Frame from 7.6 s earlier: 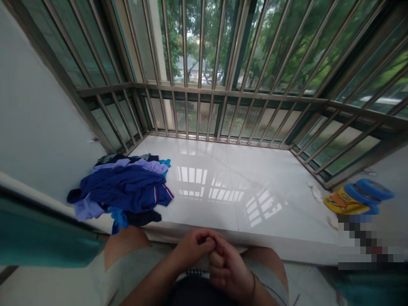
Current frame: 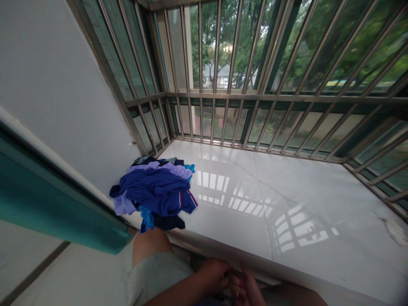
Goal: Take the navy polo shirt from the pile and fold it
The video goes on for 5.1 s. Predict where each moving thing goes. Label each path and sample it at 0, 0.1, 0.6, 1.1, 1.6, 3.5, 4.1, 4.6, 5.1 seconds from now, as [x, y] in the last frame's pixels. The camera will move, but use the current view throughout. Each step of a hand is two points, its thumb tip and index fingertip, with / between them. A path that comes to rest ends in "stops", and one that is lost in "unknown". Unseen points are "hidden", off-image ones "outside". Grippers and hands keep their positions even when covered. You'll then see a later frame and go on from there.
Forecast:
navy polo shirt: [157, 190] [157, 190] [157, 190] [157, 190] [157, 190] [154, 180] outside [250, 280] [219, 262]
left hand: [232, 284]/[233, 281] [229, 277]/[229, 275] [227, 267]/[221, 265] [235, 274]/[229, 272] [235, 278]/[229, 276] [163, 184]/[168, 175] outside/[240, 287] [221, 225]/[219, 220] [175, 193]/[181, 193]
right hand: [236, 261]/[232, 271] [236, 262]/[233, 270] [236, 258]/[235, 271] [236, 259]/[232, 273] [232, 260]/[229, 277] [224, 278]/[223, 278] [274, 300]/[273, 298] [283, 302]/[265, 274] outside/[276, 299]

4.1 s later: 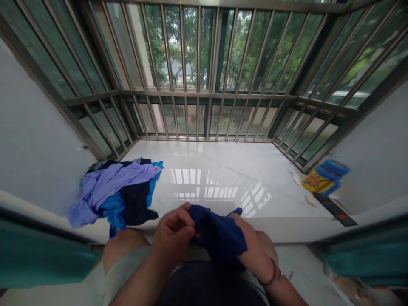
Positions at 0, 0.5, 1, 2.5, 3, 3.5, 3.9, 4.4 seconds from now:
navy polo shirt: [217, 231] [203, 221] [181, 218] [218, 193] [217, 193] [218, 194] [212, 194] [211, 195]
left hand: [196, 229]/[194, 225] [179, 191]/[180, 191] [136, 174]/[141, 174] unknown
right hand: [223, 233]/[223, 232] [227, 229]/[217, 218] [227, 237]/[226, 234] [268, 231]/[256, 225] [224, 196]/[224, 188] [224, 197]/[224, 188] [215, 210]/[217, 197] [246, 177]/[244, 172]

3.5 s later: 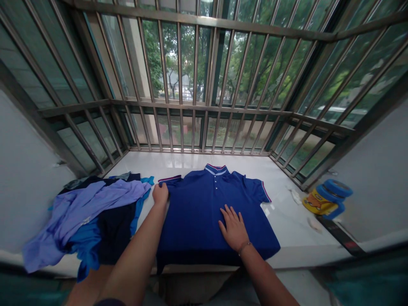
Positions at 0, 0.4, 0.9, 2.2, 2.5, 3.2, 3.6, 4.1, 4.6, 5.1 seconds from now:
left hand: [164, 183]/[165, 185] [166, 192]/[160, 183] [166, 187]/[169, 184] [199, 187]/[196, 179] [196, 187]/[189, 180] [194, 185]/[187, 178] [181, 201]/[181, 195] stops
right hand: [220, 221]/[220, 209] [210, 238]/[212, 220] [244, 196]/[242, 190] [202, 187]/[205, 179] [202, 180]/[209, 174] [274, 201]/[281, 205] [277, 196]/[283, 200] [233, 215]/[230, 209] [260, 226]/[258, 214] [270, 220]/[267, 217]

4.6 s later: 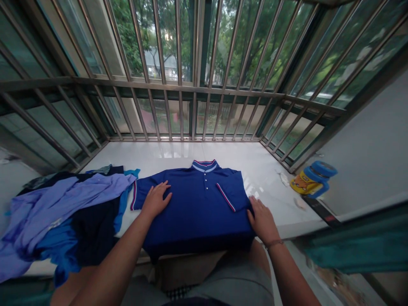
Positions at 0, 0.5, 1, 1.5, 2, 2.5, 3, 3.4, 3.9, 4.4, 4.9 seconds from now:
left hand: [170, 193]/[171, 187] [170, 193]/[171, 186] [170, 193]/[171, 187] [170, 193]/[171, 187] [170, 193]/[170, 187] [170, 193]/[171, 187] [146, 193]/[134, 193] [151, 184]/[149, 187] [167, 212]/[169, 201] [164, 213]/[169, 203] [162, 207]/[163, 207]
right hand: [251, 210]/[249, 198] [260, 204]/[257, 201] [249, 208]/[243, 201] [249, 208]/[246, 201] [256, 206]/[250, 201] [233, 184]/[238, 175] [227, 182]/[234, 176] [227, 182]/[234, 176] [227, 182]/[234, 177] [209, 176]/[209, 173] [177, 171]/[180, 172]

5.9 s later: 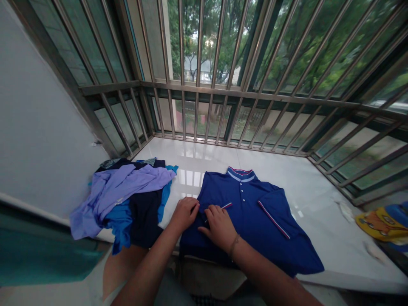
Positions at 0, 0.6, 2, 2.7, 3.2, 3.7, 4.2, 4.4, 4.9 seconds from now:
navy polo shirt: [244, 221] [246, 222] [228, 218] [232, 220] [231, 219] [231, 214] [235, 215] [233, 222] [232, 223]
left hand: [197, 205]/[200, 206] [213, 189]/[214, 183] [219, 175]/[216, 173] [202, 173]/[204, 170] [201, 177]/[197, 175] [203, 159]/[200, 158] [194, 185]/[190, 182] [184, 203]/[183, 199] [201, 195]/[200, 187]
right hand: [200, 221]/[205, 212] [209, 219]/[205, 217] [244, 176]/[243, 172] [270, 183]/[266, 182] [266, 187]/[269, 189] [268, 170]/[270, 171] [292, 201]/[292, 202] [296, 228]/[293, 229] [285, 219]/[283, 216]

